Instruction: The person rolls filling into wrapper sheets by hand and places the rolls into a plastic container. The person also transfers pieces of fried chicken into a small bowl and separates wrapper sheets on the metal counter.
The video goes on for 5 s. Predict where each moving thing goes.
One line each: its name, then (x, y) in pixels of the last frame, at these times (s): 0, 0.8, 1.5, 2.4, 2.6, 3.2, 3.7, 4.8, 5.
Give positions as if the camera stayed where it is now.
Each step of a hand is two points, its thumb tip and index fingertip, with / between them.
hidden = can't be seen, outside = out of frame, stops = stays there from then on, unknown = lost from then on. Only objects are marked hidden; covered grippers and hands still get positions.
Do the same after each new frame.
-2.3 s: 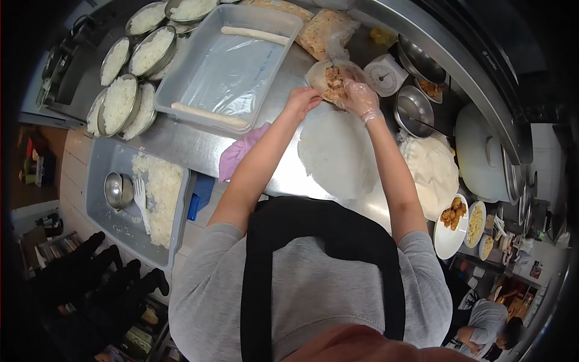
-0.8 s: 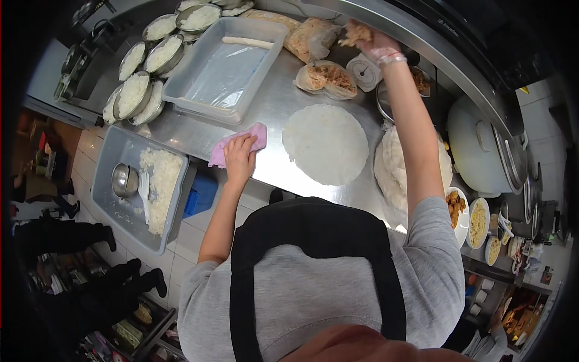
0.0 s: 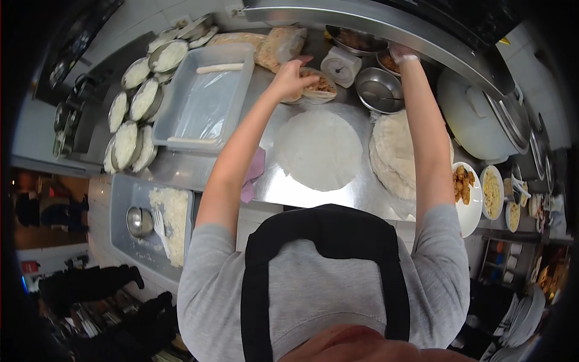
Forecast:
portion of orange meat filling: hidden hidden hidden hidden hidden hidden hidden (368, 70) (321, 143)
left hand: (317, 80)/(309, 59) (341, 69)/(341, 49) (312, 68)/(308, 49) (265, 150)/(260, 140) (286, 117)/(283, 109) (272, 152)/(271, 142) (248, 173)/(245, 163) (279, 169)/(277, 155) (277, 175)/(275, 159)
right hand: (404, 19)/(399, 12) (433, 115)/(428, 110) (400, 95)/(395, 91) (294, 83)/(294, 77) (302, 72)/(304, 69) (353, 17)/(356, 16) (368, 11)/(369, 9) (373, 64)/(364, 58) (319, 147)/(320, 133)

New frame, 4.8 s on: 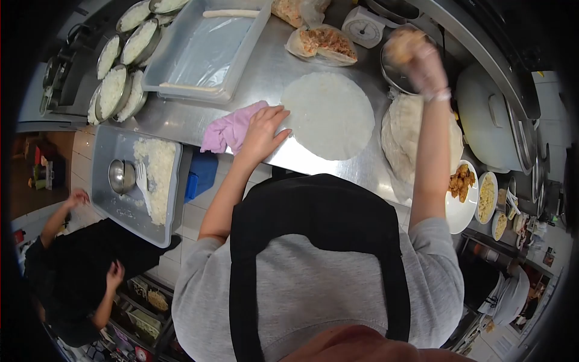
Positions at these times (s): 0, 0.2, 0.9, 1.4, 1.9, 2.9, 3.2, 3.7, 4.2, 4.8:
portion of orange meat filling: (404, 46) (334, 109) (307, 118) (310, 122) (303, 121) (301, 121) (299, 121) (290, 120) (310, 124) (326, 126)
pink cloth: (231, 129) (231, 129) (231, 129) (231, 129) (231, 129) (231, 129) (231, 129) (223, 131) (217, 130) (217, 130)
left hand: (284, 128)/(284, 113) (280, 135)/(281, 117) (289, 145)/(289, 123) unknown
right hand: (410, 42)/(401, 32) (332, 112)/(336, 97) (306, 133)/(304, 116) (312, 133)/(313, 108) (305, 131)/(303, 114) (303, 141)/(295, 120) (304, 130)/(306, 114) (291, 126)/(292, 113) (343, 102)/(345, 93) (339, 135)/(338, 114)

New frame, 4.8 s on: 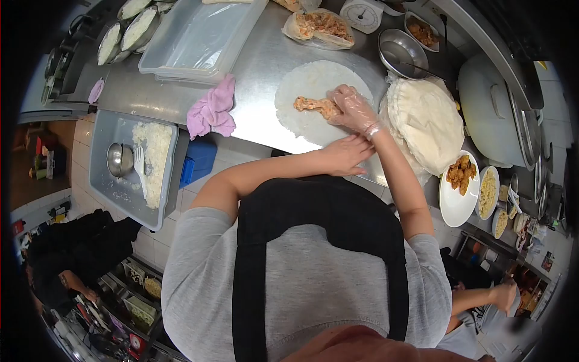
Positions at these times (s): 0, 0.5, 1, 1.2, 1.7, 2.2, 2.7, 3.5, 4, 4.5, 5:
portion of orange meat filling: (320, 107) (315, 106) (306, 107) (303, 105) (294, 106) (288, 106) (294, 105) (291, 104) (284, 103) (298, 107) (302, 107)
left hand: (362, 167)/(370, 143) (316, 153)/(325, 137) (309, 155)/(316, 135) (308, 155)/(316, 135) (283, 137)/(281, 119) (274, 127)/(271, 109) (274, 123)/(269, 104) (281, 123)/(271, 79) (283, 125)/(269, 78) (283, 120)/(269, 75) (287, 125)/(276, 75)
right hand: (334, 116)/(333, 96) (325, 115)/(324, 102) (314, 115)/(310, 98) (312, 114)/(307, 98) (297, 114)/(296, 93) (308, 132)/(292, 100) (298, 109)/(296, 95) (281, 112)/(286, 102) (288, 108)/(285, 98) (300, 93)/(300, 85) (288, 109)/(291, 101)

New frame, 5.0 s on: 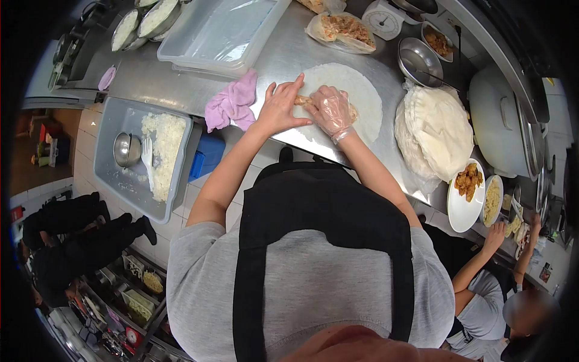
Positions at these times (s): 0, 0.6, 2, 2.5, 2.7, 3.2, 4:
right hand: (310, 108)/(313, 100) (324, 111)/(325, 99) (336, 114)/(336, 101) (335, 113)/(336, 102) (340, 113)/(339, 100) (344, 119)/(346, 106) (352, 121)/(352, 105)

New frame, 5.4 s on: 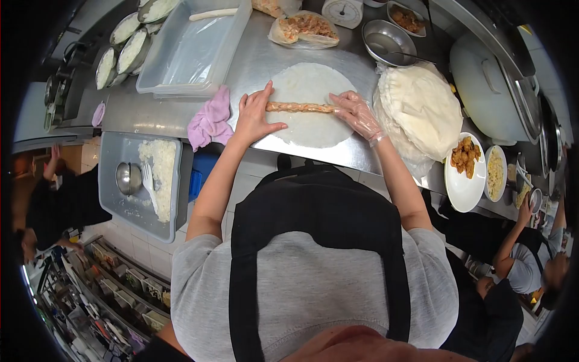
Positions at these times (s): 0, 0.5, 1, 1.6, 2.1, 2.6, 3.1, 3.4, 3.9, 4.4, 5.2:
round white wrapper sheet: (311, 105) (311, 105) (311, 105) (311, 105) (311, 105) (311, 105) (311, 105) (310, 107) (315, 87) (306, 90) (309, 95)
left hand: (283, 128)/(269, 81) (280, 118)/(268, 80) (346, 159)/(354, 138) (341, 169)/(355, 145) (340, 175)/(353, 157) (273, 143)/(277, 125) (274, 143)/(278, 125) (293, 145)/(297, 135) (300, 82)/(301, 75) (303, 117)/(309, 96) (347, 121)/(348, 109)
right hand: (334, 114)/(330, 102) (341, 118)/(338, 100) (348, 116)/(346, 103) (321, 115)/(321, 102) (281, 111)/(284, 105) (280, 110)/(284, 106) (345, 118)/(345, 105) (347, 124)/(346, 105) (344, 95)/(347, 87) (331, 101)/(333, 96) (308, 70)/(315, 76)

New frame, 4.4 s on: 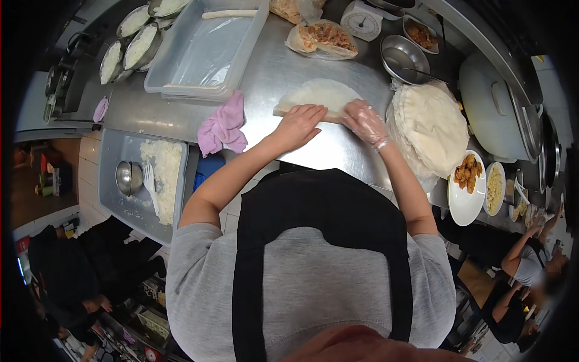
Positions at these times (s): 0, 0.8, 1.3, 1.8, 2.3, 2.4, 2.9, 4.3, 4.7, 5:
left hand: (318, 129)/(326, 109) (360, 135)/(362, 124) (343, 129)/(339, 116) (314, 127)/(312, 114) (288, 125)/(288, 113) (294, 125)/(294, 113) (307, 127)/(305, 115) (358, 136)/(355, 123) (368, 140)/(369, 125) (371, 138)/(372, 123)
right hand: (347, 115)/(349, 110) (324, 81)/(330, 87) (324, 81)/(328, 84) (305, 80)/(316, 82) stops

